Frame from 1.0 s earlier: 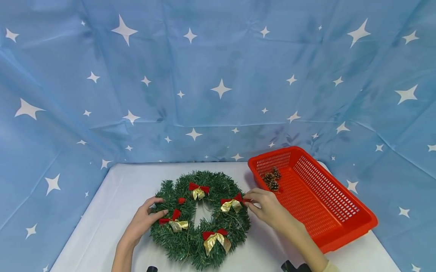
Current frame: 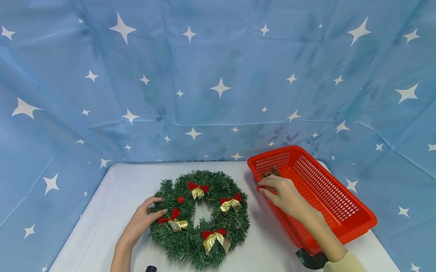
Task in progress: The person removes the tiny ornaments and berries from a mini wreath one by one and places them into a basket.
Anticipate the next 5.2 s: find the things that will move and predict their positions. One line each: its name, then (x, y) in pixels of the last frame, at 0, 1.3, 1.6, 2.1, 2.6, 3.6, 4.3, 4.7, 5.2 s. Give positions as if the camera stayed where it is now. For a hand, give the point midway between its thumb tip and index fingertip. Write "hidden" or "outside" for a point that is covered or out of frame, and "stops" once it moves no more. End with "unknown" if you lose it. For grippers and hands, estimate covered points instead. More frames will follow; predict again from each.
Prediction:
small red berry ornament: (260, 189) (276, 177) (277, 177) (278, 178) (279, 179) (280, 181) stops
right hand: (262, 189) (279, 176) (282, 176) (282, 177) (283, 179) (284, 181) (284, 183) (286, 183) (288, 182)

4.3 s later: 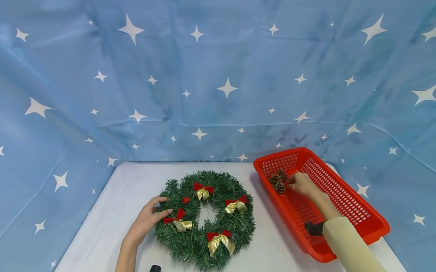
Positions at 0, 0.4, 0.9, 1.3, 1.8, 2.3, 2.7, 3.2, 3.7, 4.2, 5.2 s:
right hand: (291, 186) (293, 186) (295, 185) (296, 185) (291, 186) (282, 184) (279, 183) (274, 183) (264, 183) (254, 185) (226, 191)

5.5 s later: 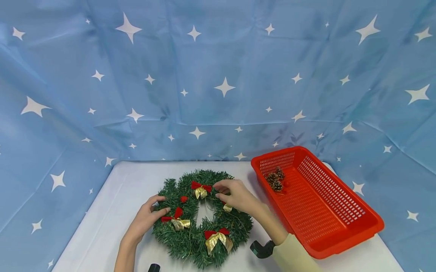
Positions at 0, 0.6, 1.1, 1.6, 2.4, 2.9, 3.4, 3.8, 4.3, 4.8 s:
small red berry ornament: (184, 199) (184, 199) (184, 199) (183, 199) (185, 199) (185, 199) (186, 199) (187, 197) (192, 196) (202, 195)
right hand: (217, 192) (201, 196) (193, 197) (185, 199) (185, 201) (185, 201) (186, 201) (187, 199) (193, 198) (202, 197)

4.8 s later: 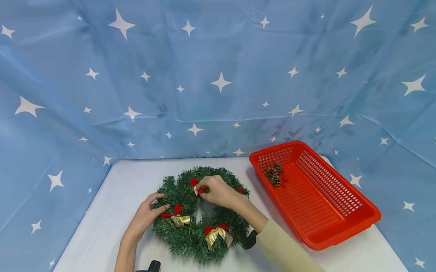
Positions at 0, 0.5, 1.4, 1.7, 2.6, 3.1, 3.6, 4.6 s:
small red berry ornament: (201, 191) (211, 189) (245, 175) (259, 170) (285, 174) (286, 176) (286, 178) (287, 180)
right hand: (201, 193) (212, 190) (246, 177) (262, 171) (288, 173) (290, 179) (290, 181) (292, 182)

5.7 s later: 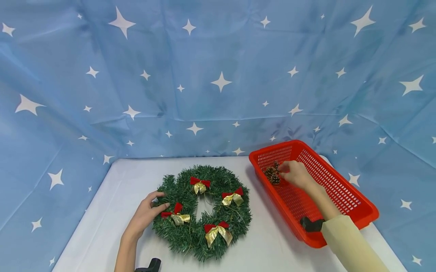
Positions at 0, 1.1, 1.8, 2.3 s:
right hand: (283, 173) (269, 174) (256, 178) unknown

